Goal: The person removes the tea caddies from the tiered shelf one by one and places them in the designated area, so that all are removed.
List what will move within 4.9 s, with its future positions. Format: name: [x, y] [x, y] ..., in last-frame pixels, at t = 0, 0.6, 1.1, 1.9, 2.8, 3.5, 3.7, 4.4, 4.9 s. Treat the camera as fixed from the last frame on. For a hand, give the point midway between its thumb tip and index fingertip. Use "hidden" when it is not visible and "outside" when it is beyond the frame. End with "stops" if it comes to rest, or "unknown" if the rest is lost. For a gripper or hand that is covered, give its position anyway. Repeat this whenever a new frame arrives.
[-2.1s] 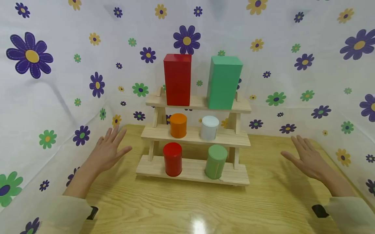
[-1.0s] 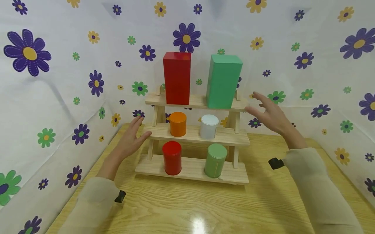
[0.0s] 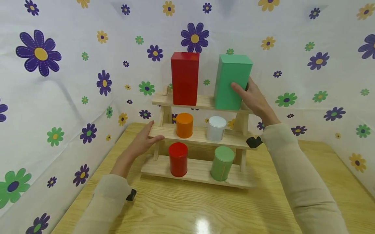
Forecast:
green rectangular tea caddy: [232, 82] [235, 82] [255, 78] [299, 82] [289, 96] [276, 120] [272, 126] [267, 133] [267, 133]
right hand: [233, 79] [236, 80] [256, 76] [300, 80] [288, 94] [277, 116] [272, 122] [266, 131] [266, 131]

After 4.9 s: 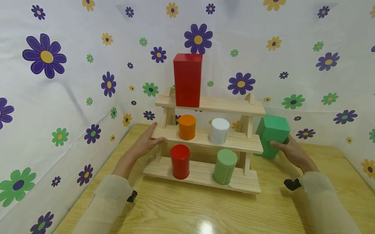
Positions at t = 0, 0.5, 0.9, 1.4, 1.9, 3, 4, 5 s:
red rectangular tea caddy: [188, 80] [188, 80] [188, 80] [188, 80] [188, 80] [188, 80] [189, 81] [228, 75]
right hand: [271, 133] [288, 112] [301, 89] [293, 83] [258, 75] [202, 68] [194, 71] [233, 67]

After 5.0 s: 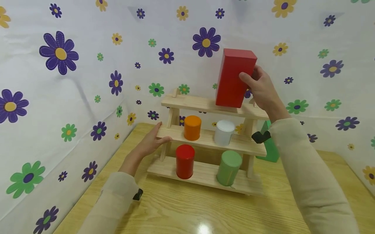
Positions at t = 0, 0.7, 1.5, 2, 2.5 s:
red rectangular tea caddy: [235, 78] [263, 80] [293, 84] [316, 88] [341, 92]
right hand: [240, 70] [268, 72] [297, 76] unknown

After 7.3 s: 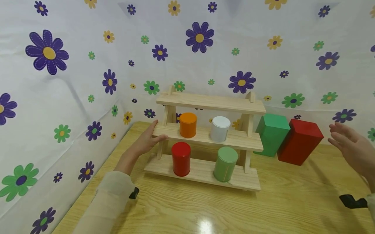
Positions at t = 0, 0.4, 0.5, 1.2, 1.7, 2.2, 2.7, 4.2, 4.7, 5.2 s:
small white cylindrical tea caddy: [220, 129] [220, 129] [220, 129] [220, 129] [220, 129] [220, 129] [220, 129] [232, 129] [254, 129] [274, 130]
right hand: [329, 129] [331, 133] [329, 134] [296, 131] [270, 127] [243, 126] [228, 123] [231, 122] [254, 121] [274, 122]

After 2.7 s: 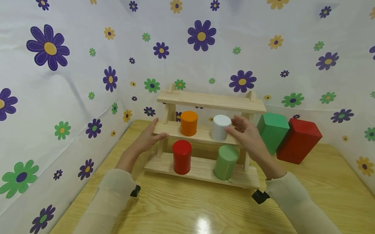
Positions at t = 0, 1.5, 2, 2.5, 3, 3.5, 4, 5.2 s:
small white cylindrical tea caddy: [220, 127] [232, 128] [254, 128] [274, 129] [284, 131] [281, 138] [275, 146] [269, 158]
right hand: [230, 122] [232, 121] [255, 120] [274, 121] [283, 123] [280, 129] [274, 138] [269, 153]

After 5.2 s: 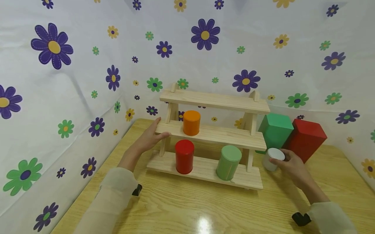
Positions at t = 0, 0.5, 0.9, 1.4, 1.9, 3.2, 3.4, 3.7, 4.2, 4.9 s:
right hand: [272, 153] [276, 150] [282, 142] [287, 134] [288, 130] [242, 121] [235, 119] [222, 117] [205, 115] [192, 116]

